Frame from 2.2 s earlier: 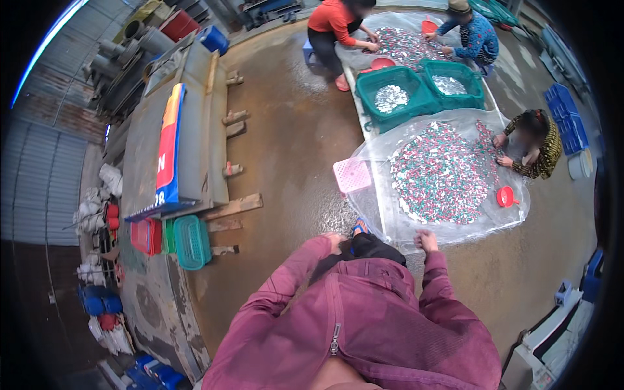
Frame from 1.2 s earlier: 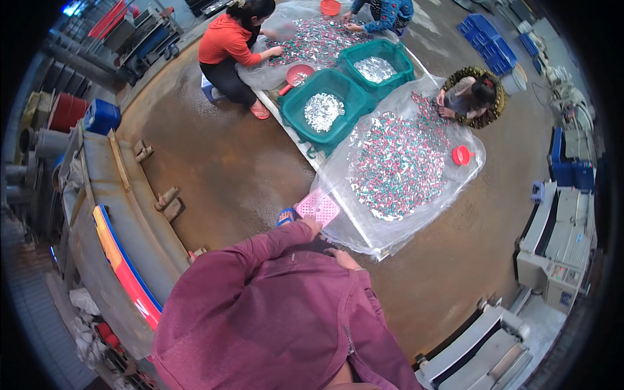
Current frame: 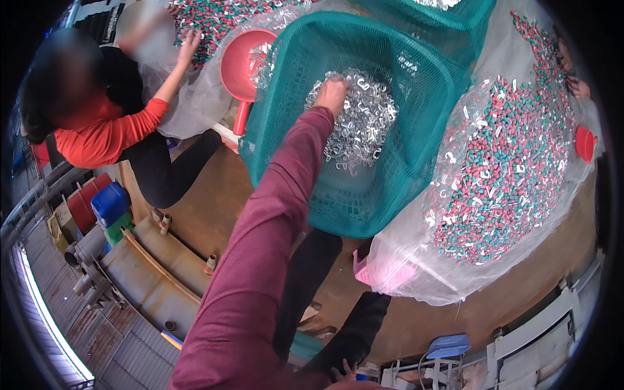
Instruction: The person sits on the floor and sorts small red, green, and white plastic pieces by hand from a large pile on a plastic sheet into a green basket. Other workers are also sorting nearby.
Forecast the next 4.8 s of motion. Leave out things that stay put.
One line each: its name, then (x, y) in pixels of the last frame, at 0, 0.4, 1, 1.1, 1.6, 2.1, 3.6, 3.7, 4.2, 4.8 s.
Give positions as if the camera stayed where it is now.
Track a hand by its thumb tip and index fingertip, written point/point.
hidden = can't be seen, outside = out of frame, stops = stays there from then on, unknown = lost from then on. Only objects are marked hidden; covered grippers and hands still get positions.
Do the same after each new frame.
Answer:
white translucent mesh sheet: (492, 180) (492, 180) (492, 180) (492, 180) (492, 180) (492, 180) (517, 257) (518, 270) (481, 253) (464, 231)
left hand: (349, 90)/(350, 87) (337, 93)/(342, 84) (519, 289)/(546, 278) (456, 272)/(467, 259) (369, 379)/(365, 375) outside unknown
right hand: (334, 369)/(344, 358) (328, 368)/(344, 358) (349, 362)/(353, 361) (349, 361)/(351, 363) (401, 363)/(399, 362) (393, 372)/(394, 369) (528, 339)/(529, 331) (518, 346)/(520, 338) (466, 329)/(466, 328) (481, 266)/(483, 264)

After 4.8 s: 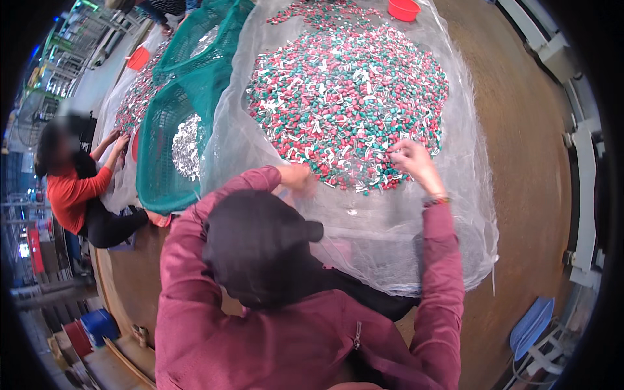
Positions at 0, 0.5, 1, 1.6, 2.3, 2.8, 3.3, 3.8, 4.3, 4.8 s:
left hand: (311, 192)/(311, 190) (337, 151)/(332, 148) (346, 158)/(344, 152) (350, 178)/(351, 176) (312, 165)/(313, 161) (321, 137)/(316, 138) (323, 160)/(317, 169) (321, 173)/(315, 168) (321, 184)/(314, 180) (311, 155)/(311, 155)
right hand: (391, 154)/(394, 153) (363, 152)/(366, 144) (360, 167)/(360, 159) (393, 151)/(391, 150) (357, 159)/(342, 149) (355, 141)/(351, 127) (359, 167)/(359, 167) (361, 154)/(349, 155) (355, 163)/(363, 149) (370, 152)/(355, 153)

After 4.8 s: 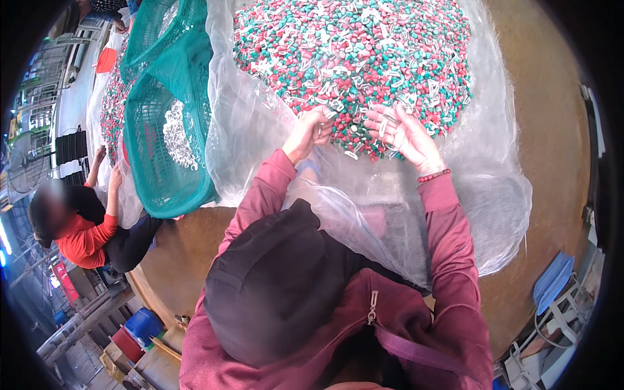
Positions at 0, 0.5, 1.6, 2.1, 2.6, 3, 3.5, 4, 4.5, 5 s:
handful of small silvery-white clips: (325, 121) hidden (329, 133) (329, 127) (328, 119) (341, 123) (356, 130) (370, 136) (372, 132) hidden
handful of small silvery-white clips: (392, 132) (405, 135) (408, 119) (401, 116) (396, 113) (443, 133) (444, 156) (444, 156) (445, 157) (426, 150)
left hand: (326, 119)/(325, 118) (347, 158)/(344, 153) (333, 130)/(336, 130) (354, 151)/(347, 143) (331, 101)/(342, 110) (379, 165)/(375, 173) (389, 162)/(382, 152) (371, 135)/(367, 141) (389, 111)/(386, 128) (388, 137)/(379, 132)
right hand: (398, 109)/(379, 110) (414, 101)/(387, 108) (414, 111)/(401, 105) (373, 143)/(375, 145) (387, 115)/(391, 119) (448, 118)/(437, 113) (451, 133)/(442, 131) (401, 150)/(407, 154) (456, 137)/(449, 156) (390, 158)/(398, 155)

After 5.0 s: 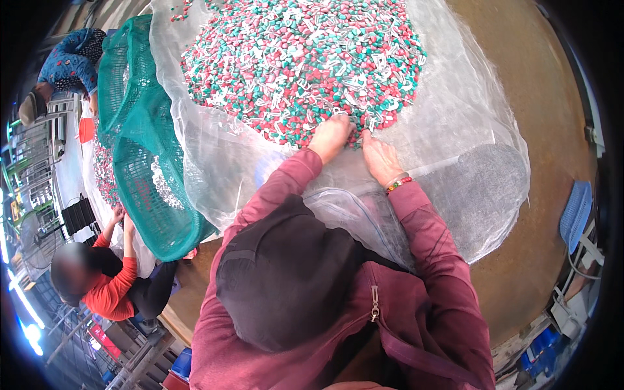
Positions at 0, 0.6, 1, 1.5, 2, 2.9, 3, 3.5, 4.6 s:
handful of small silvery-white clips: hidden hidden hidden hidden (295, 124) (310, 120) (312, 120) (320, 118) hidden
handful of small silvery-white clips: (389, 126) (374, 125) (378, 129) (383, 135) hidden hidden hidden (403, 128) hidden
left hand: (353, 126)/(344, 124) (327, 108)/(327, 117) (327, 120)/(319, 120) (336, 130)/(332, 128) (297, 103)/(317, 105) (351, 121)/(346, 119) (339, 105)/(337, 101) (330, 101)/(343, 106) (344, 120)/(344, 112)
right hand: (364, 145)/(371, 139) (366, 124)/(368, 127) (384, 129)/(385, 134) (373, 121)/(375, 126) (373, 126)/(377, 124) (386, 112)/(395, 117) (381, 122)/(390, 122) (392, 115)/(393, 116) (357, 133)/(361, 131)

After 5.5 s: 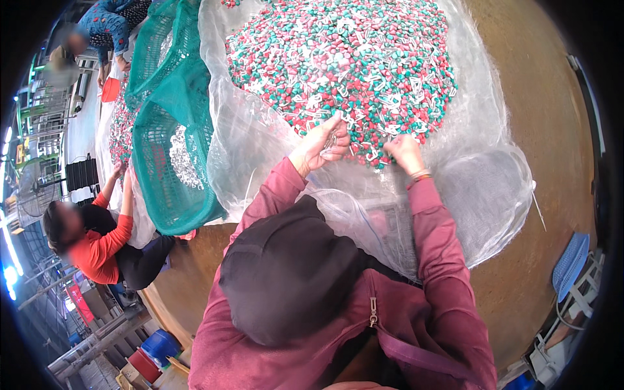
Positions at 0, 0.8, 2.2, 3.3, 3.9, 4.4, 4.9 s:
handful of small silvery-white clips: (330, 145) (291, 94) hidden hidden hidden hidden hidden
small bunch of silvery-white clips: hidden hidden hidden (384, 125) (420, 127) (448, 125) hidden
left hand: (338, 109)/(336, 133) (278, 77)/(279, 77) (321, 100)/(327, 110) (346, 136)/(344, 129) (350, 122)/(343, 118) (352, 129)/(351, 123) (334, 115)/(337, 119)
right hand: (384, 145)/(389, 146) (324, 124)/(309, 103) (392, 136)/(394, 126) (384, 118)/(387, 122) (424, 114)/(411, 102) (442, 105)/(435, 101) (398, 97)/(399, 100)

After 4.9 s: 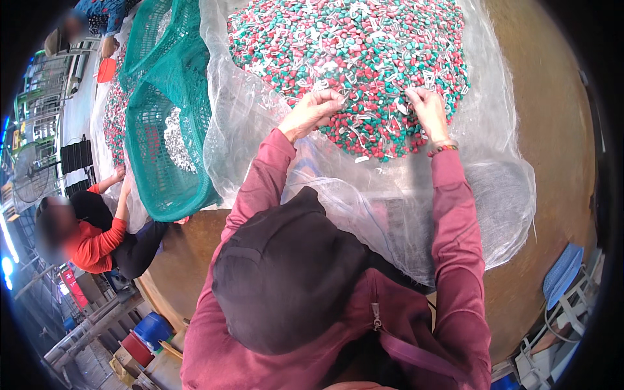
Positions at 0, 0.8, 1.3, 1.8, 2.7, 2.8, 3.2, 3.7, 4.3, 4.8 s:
small bunch of silvery-white clips: hidden hidden hidden (458, 116) (435, 121) (435, 119) (356, 95) (340, 84) hidden hidden
small bunch of silvery-white clips: (331, 109) hidden hidden hidden hidden hidden hidden (267, 128) hidden hidden
left hand: (340, 102)/(343, 107) (355, 110)/(343, 113) (355, 105)/(356, 108) (353, 120)/(350, 114) (328, 131)/(318, 126) (328, 134)/(316, 128) (320, 138)/(310, 135) (273, 113)/(278, 112) (297, 132)/(292, 125) (303, 115)/(298, 116)
right hand: (409, 89)/(409, 92) (410, 108)/(415, 102) (414, 114)/(417, 107) (460, 112)/(453, 105) (437, 105)/(436, 117) (437, 105)/(435, 117) (349, 87)/(347, 93) (339, 82)/(340, 84) (354, 96)/(349, 99) (328, 104)/(327, 96)

